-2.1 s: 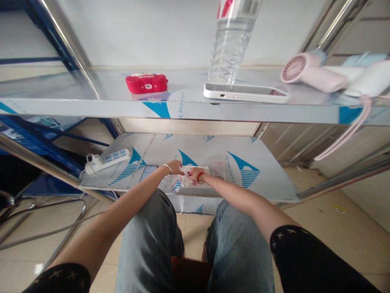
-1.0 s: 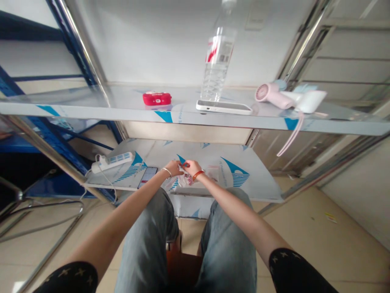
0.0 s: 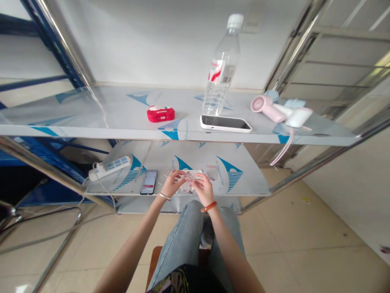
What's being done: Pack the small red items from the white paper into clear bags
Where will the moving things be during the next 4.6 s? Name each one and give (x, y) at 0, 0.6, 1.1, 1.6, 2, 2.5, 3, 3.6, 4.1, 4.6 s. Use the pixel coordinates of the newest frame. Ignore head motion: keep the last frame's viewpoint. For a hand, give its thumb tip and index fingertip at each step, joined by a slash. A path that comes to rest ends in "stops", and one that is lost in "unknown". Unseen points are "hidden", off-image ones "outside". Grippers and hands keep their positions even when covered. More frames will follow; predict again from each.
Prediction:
clear bag of red items: (190, 184) (201, 197) (200, 203) (201, 212) (201, 213) (201, 211) (202, 205) (202, 196) (212, 181) (213, 174)
left hand: (188, 179)/(187, 177) (195, 187)/(192, 189) (193, 191)/(190, 193) (197, 198)/(198, 201) (198, 200)/(199, 202) (198, 198)/(199, 198) (199, 194)/(202, 193) (200, 189)/(199, 190) (208, 178)/(209, 180) (197, 179)/(198, 179)
right hand: (191, 182)/(194, 177) (204, 186)/(202, 188) (204, 193)/(204, 194) (200, 199)/(199, 199) (201, 200)/(200, 200) (200, 198)/(198, 199) (201, 194)/(200, 194) (206, 190)/(200, 191) (214, 180)/(211, 180) (215, 174)/(212, 171)

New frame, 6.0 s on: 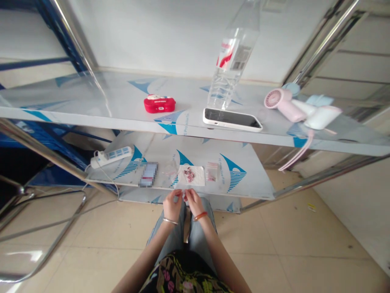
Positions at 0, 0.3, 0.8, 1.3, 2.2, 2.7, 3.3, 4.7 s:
small clear zip bag: (183, 195) (183, 195) (184, 199) (186, 195) (188, 194) (189, 198) (175, 192) (183, 180)
left hand: (180, 194)/(182, 192) (183, 195)/(182, 192) (182, 201)/(185, 197) (184, 194)/(184, 198) (186, 198)/(186, 201) (185, 206)/(191, 190) (179, 197)/(177, 184) (186, 184)/(184, 176)
right hand: (188, 191)/(186, 196) (186, 192)/(184, 197) (186, 197)/(186, 203) (187, 197)/(188, 203) (190, 199)/(187, 194) (187, 202)/(187, 195) (194, 181)/(194, 180) (192, 178)/(192, 179)

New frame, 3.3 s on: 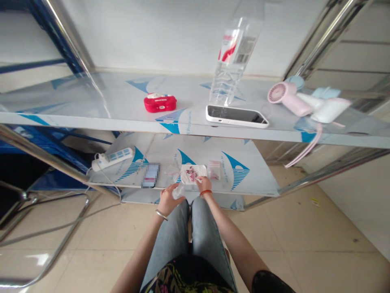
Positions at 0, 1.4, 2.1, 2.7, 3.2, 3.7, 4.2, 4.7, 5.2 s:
small clear zip bag: (179, 192) (186, 180) (181, 184) stops
left hand: (183, 197)/(180, 184) (188, 184)/(186, 175) (182, 188)/(184, 176) (183, 189)/(182, 177) (185, 188)/(183, 178) stops
right hand: (197, 180)/(196, 179) (195, 177)/(195, 178) (191, 183)/(192, 184) (191, 183)/(192, 183) (189, 174)/(189, 175) unknown

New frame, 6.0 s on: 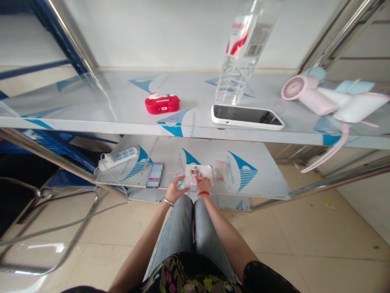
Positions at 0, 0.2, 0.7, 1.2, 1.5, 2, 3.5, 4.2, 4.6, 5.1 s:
small clear zip bag: (183, 184) (182, 184) (184, 184) (189, 179) (189, 177) (186, 179) (181, 180) (186, 179) (192, 187) (200, 198)
left hand: (188, 188)/(185, 178) (188, 188)/(185, 178) (189, 189)/(187, 179) (193, 183)/(191, 173) (193, 182)/(191, 171) (190, 184)/(188, 174) (186, 185)/(184, 175) (190, 183)/(187, 173) (197, 184)/(191, 178) (196, 191)/(194, 190)
right hand: (197, 179)/(198, 180) (197, 179)/(198, 180) (200, 180)/(199, 180) (194, 170)/(196, 172) (198, 172)/(198, 172) (198, 180)/(198, 181) (193, 173)/(193, 174) (192, 175)/(190, 173) (196, 187)/(195, 178) (208, 191)/(207, 189)

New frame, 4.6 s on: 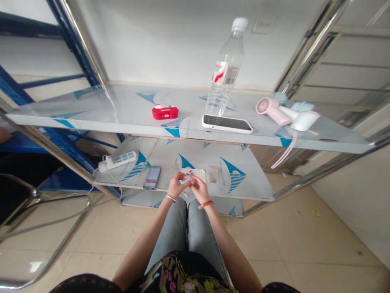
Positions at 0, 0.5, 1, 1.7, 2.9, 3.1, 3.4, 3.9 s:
small clear zip bag: (186, 185) (193, 190) (195, 192) (194, 190) (195, 191) (197, 191) (200, 192) (201, 191)
left hand: (191, 182)/(186, 177) (190, 184)/(188, 185) (193, 184)/(191, 185) (194, 183)/(194, 183) (198, 183)/(202, 186) (200, 183)/(204, 185) (202, 183)/(204, 184) (200, 182)/(200, 184)
right hand: (190, 185)/(189, 177) (200, 184)/(199, 184) (202, 183)/(201, 184) (197, 184)/(196, 182) (197, 184)/(197, 184) (200, 184)/(200, 184) (204, 184)/(204, 184) (208, 185)/(204, 185)

